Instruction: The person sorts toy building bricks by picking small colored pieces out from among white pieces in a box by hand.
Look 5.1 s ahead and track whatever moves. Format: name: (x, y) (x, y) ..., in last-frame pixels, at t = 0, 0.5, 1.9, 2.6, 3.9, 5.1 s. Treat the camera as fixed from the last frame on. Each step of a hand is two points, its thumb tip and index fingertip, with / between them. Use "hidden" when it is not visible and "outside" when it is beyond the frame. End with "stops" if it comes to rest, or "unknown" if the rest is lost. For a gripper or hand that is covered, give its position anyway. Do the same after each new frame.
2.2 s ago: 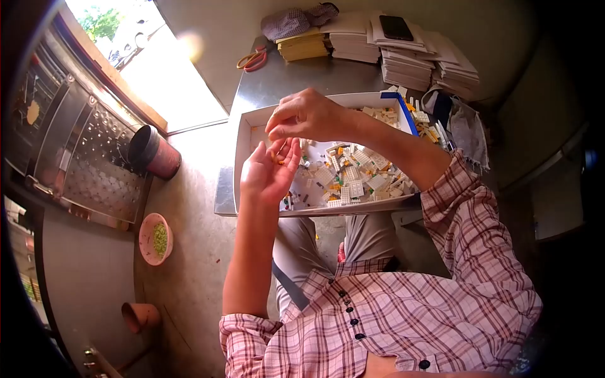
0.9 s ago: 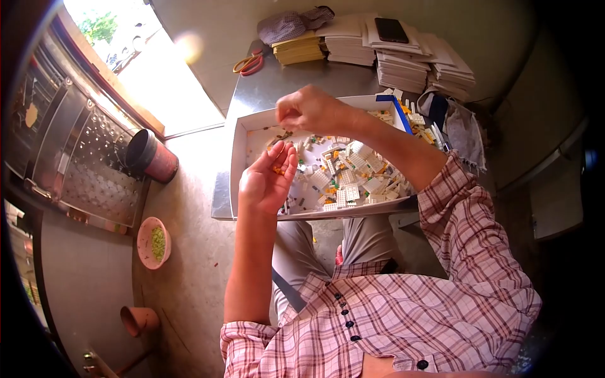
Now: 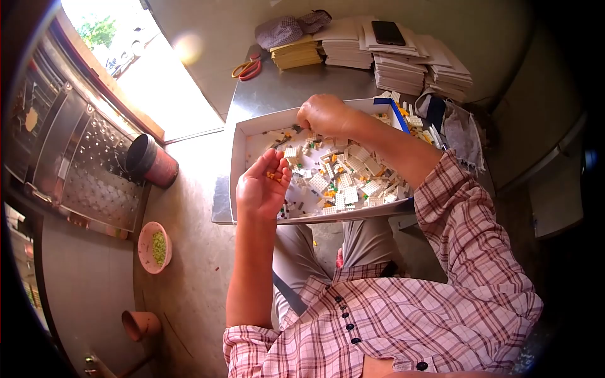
left hand: (263, 155)/(273, 152) (264, 154)/(272, 152) (256, 157)/(269, 151) (257, 157)/(273, 150) (247, 161)/(254, 154) (250, 157)/(264, 151)
right hand: (312, 126)/(310, 128) (313, 131)/(310, 131) (299, 133)/(299, 132) (285, 132)/(286, 130) (308, 137)/(305, 135) (273, 140)/(273, 136)

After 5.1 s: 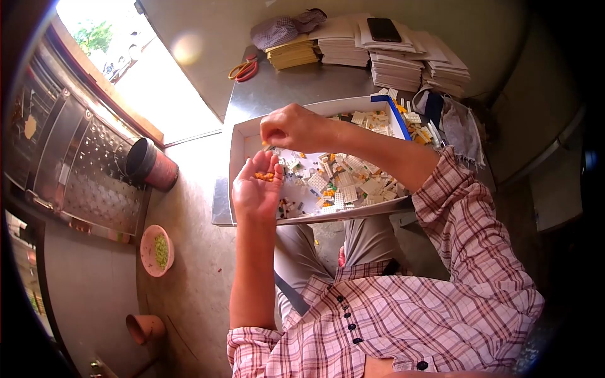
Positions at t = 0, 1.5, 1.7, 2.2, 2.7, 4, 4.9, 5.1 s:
handful of small yellow-orange toy bricks: (265, 176) (271, 175) (269, 176) (268, 176) (269, 175) (267, 176) (239, 184) hidden
left hand: (249, 159)/(262, 152) (259, 157)/(268, 155) (254, 159)/(263, 157) (254, 159)/(262, 157) (256, 159)/(268, 156) (250, 160)/(258, 161) (223, 163)/(228, 163) (221, 162)/(225, 163)
right hand: (271, 142)/(271, 137) (316, 148)/(313, 149) (311, 136)/(309, 138) (302, 144)/(302, 144) (289, 137)/(288, 134) (300, 157)/(299, 154) (267, 167)/(259, 165) (286, 178)/(270, 186)

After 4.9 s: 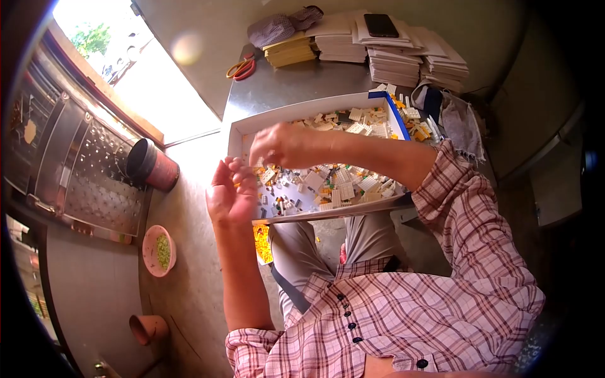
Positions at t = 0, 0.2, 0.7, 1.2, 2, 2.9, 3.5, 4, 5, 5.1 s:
handful of small yellow-orange toy bricks: (236, 182) hidden hidden hidden (250, 180) (248, 179) (253, 176) hidden hidden hidden
left hand: (221, 161)/(225, 161) (218, 160)/(222, 162) (232, 166)/(237, 166) (232, 162)/(238, 163) (243, 159)/(251, 162) (240, 159)/(249, 161) (244, 155)/(257, 156) (211, 166)/(220, 176) (207, 170)/(216, 180) (212, 167)/(220, 176)
right hand: (264, 165)/(256, 163) (284, 175)/(268, 183) (286, 137)/(279, 136) (268, 143)/(270, 141) (297, 148)/(297, 143) (297, 139)/(296, 139) (256, 156)/(257, 152) (266, 150)/(262, 147) (279, 164)/(267, 163) (275, 163)/(265, 162)

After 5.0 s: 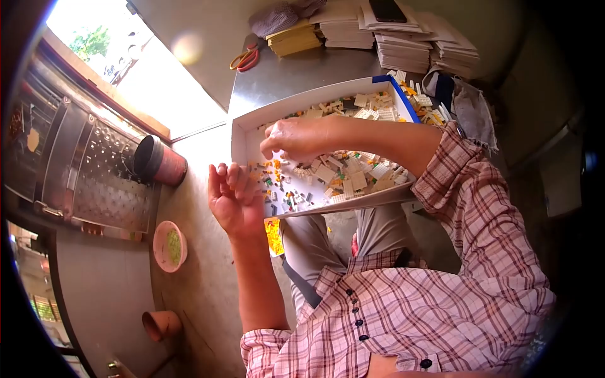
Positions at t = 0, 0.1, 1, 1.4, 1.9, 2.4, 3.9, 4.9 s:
left hand: (212, 167)/(221, 178) (217, 164)/(225, 173) (238, 156)/(245, 163) (242, 155)/(250, 160) (244, 156)/(251, 161) (244, 157)/(253, 156) (243, 153)/(255, 155) (237, 156)/(248, 154)
right hand: (287, 156)/(275, 156) (283, 156)/(272, 155) (281, 149)/(280, 146) (264, 142)/(265, 137) (286, 148)/(283, 145) (263, 139)/(262, 137) (253, 161)/(254, 158) (248, 157)/(250, 153)

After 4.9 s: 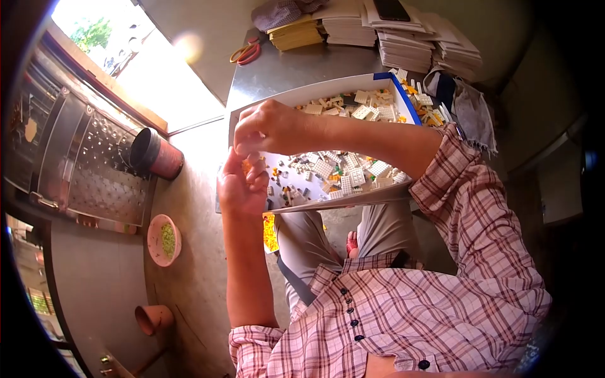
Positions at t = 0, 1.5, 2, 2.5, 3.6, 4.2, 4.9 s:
handful of small yellow-orange toy bricks: (248, 166) (240, 170) (236, 168) (250, 165) hidden hidden (217, 188)
left hand: (234, 148)/(245, 147) (228, 150)/(237, 154) (223, 151)/(233, 156) (240, 145)/(250, 148) (195, 173)/(205, 184) stops
right hand: (245, 149)/(247, 146) (245, 144)/(246, 141) (269, 155)/(269, 152) (248, 131)/(249, 126) (279, 158)/(278, 162) (249, 173)/(250, 168) (263, 153)/(261, 153)

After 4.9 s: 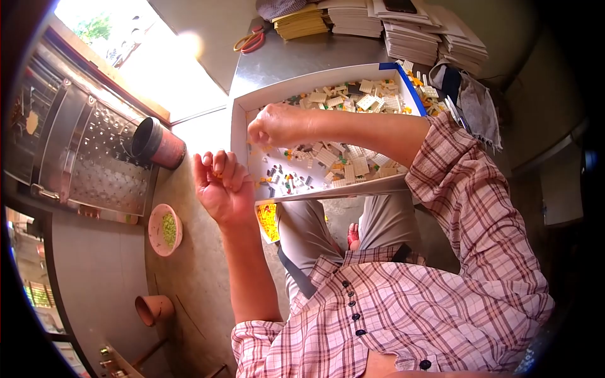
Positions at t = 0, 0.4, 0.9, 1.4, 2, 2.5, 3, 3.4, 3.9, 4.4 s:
handful of small yellow-orange toy bricks: (217, 175) (220, 171) (248, 154) (236, 159) (242, 156) (240, 206) (240, 228) (248, 231) hidden hidden
left hand: (196, 155)/(207, 167) (201, 151)/(211, 161) (237, 131)/(254, 133) (224, 137)/(233, 146) (234, 134)/(244, 139) (178, 166)/(188, 179) (230, 219)/(233, 218) (232, 229)/(241, 225) (229, 226)/(236, 220) (176, 192)/(180, 182)
right hand: (265, 141)/(263, 140) (269, 143)/(268, 138) (241, 130)/(241, 123) (276, 139)/(275, 140) (252, 118)/(256, 113) (260, 139)/(254, 139) (262, 143)/(261, 145) (260, 140)/(264, 140) (257, 149)/(254, 151) (258, 150)/(257, 150)

